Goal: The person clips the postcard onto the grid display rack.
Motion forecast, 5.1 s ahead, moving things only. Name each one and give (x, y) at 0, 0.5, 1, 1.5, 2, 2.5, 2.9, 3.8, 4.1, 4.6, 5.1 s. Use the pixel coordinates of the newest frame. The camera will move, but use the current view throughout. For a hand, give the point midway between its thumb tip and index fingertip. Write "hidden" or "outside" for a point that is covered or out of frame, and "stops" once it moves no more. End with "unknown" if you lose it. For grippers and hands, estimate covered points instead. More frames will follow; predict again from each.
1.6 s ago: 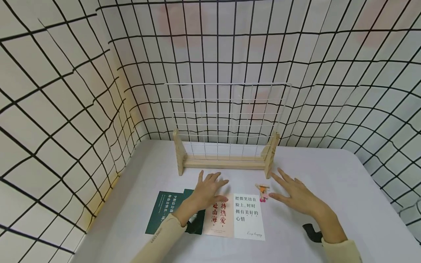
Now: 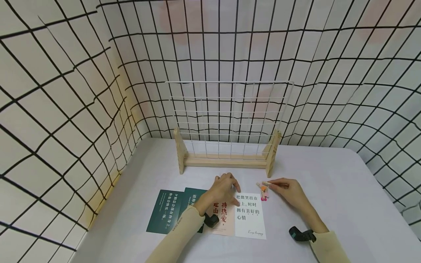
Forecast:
white postcard with dark text: (250, 216) (250, 215) (250, 214) (249, 212) (251, 211) (252, 208) (251, 199) (217, 158) (206, 139) (199, 119) (196, 115)
pale wooden clip: (266, 183) (270, 181) (270, 181) (271, 183) (271, 184) (270, 184) (271, 183) (269, 184) (270, 184) (270, 184) (264, 174)
left hand: (242, 199) (242, 198) (243, 194) (242, 190) (242, 187) (242, 184) (238, 178) (205, 142) (194, 124) (185, 102) (184, 97)
right hand: (272, 183) (276, 182) (276, 180) (275, 181) (276, 182) (277, 182) (277, 183) (277, 183) (276, 183) (277, 183) (271, 174)

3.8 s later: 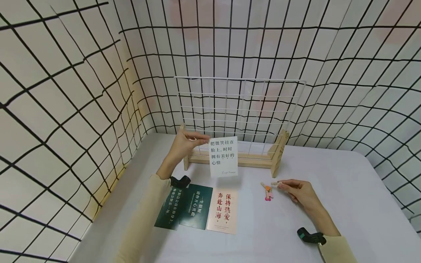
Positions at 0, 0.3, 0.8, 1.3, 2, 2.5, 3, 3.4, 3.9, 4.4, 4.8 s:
white postcard with dark text: (224, 156) (213, 136) (207, 116) (205, 112) stops
pale wooden clip: (275, 184) (275, 185) (276, 184) (270, 174) (235, 113) (223, 97) (218, 91) (215, 92) stops
left hand: (211, 140) (201, 121) (193, 99) (192, 94) (193, 94) (192, 93) stops
right hand: (282, 184) (282, 184) (283, 183) (277, 174) (241, 114) (228, 96) (222, 89) (218, 91) (217, 91) stops

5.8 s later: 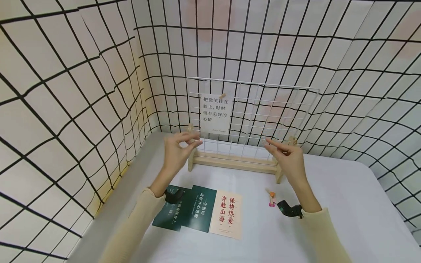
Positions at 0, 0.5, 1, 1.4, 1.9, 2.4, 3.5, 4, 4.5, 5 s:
pink postcard with red text: (226, 213) (226, 213) (226, 213) (226, 213) (227, 214) (227, 212) (229, 211) (229, 211) (230, 211) (239, 202)
wooden clip with orange decoration: (271, 194) (271, 194) (271, 194) (270, 191) (269, 190) (268, 190) (273, 184) stops
left hand: (205, 139) (215, 175) (223, 191) (223, 193) (223, 193) (223, 190) (224, 186) (223, 186) (223, 185) (229, 178)
right hand: (269, 143) (280, 182) (278, 190) (275, 190) (272, 191) (271, 192) (277, 185) stops

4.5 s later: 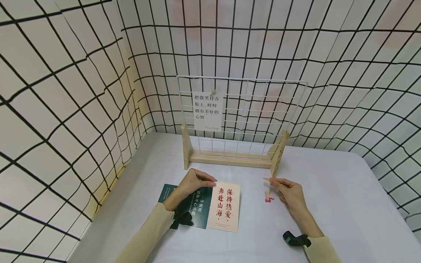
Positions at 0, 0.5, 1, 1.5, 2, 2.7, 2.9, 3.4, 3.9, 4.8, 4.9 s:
pink postcard with red text: (225, 207) (234, 198) (242, 174) (255, 144) (258, 132) (258, 119) (259, 118) (258, 116) (258, 115) stops
wooden clip with orange decoration: (267, 179) (267, 179) (267, 179) (267, 180) (266, 181) (274, 170) (278, 160) (285, 126) (279, 106) (283, 96) (285, 96)
left hand: (219, 182) (223, 175) (230, 153) (242, 125) (247, 110) (250, 100) (251, 99) (251, 97) (252, 97) (254, 95) (255, 95)
right hand: (273, 180) (273, 180) (274, 180) (273, 181) (272, 182) (279, 170) (283, 160) (293, 128) (288, 107) (292, 96) (294, 97)

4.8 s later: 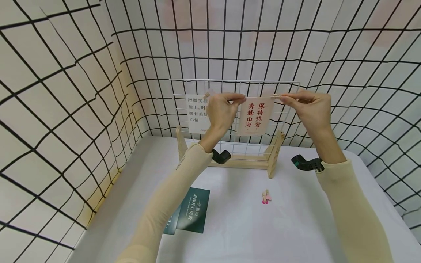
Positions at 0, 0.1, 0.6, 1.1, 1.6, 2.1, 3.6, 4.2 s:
left hand: (248, 96) (248, 96) (251, 96) (252, 96) (254, 96) (253, 96) (207, 158) (192, 187)
right hand: (285, 97) (287, 97) (291, 97) (289, 96) (286, 96) (287, 97) (279, 172) (274, 198)

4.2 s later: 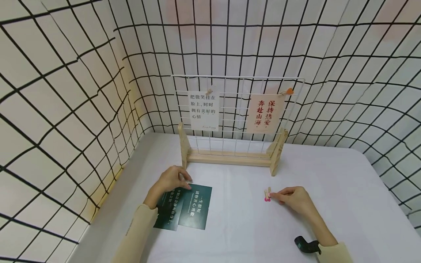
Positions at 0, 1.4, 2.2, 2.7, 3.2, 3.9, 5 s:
dark green postcard: (195, 207) (196, 207) (199, 189) (200, 191) (204, 175) (204, 158) (207, 143)
wooden clip with pink decoration: (270, 193) (271, 187) (270, 187) (269, 188) (268, 189) (268, 184) (217, 134)
left hand: (194, 184) (195, 186) (192, 169) (190, 173) (186, 166) (186, 159) (193, 151)
right hand: (276, 196) (274, 188) (275, 187) (275, 188) (274, 189) (273, 184) (226, 135)

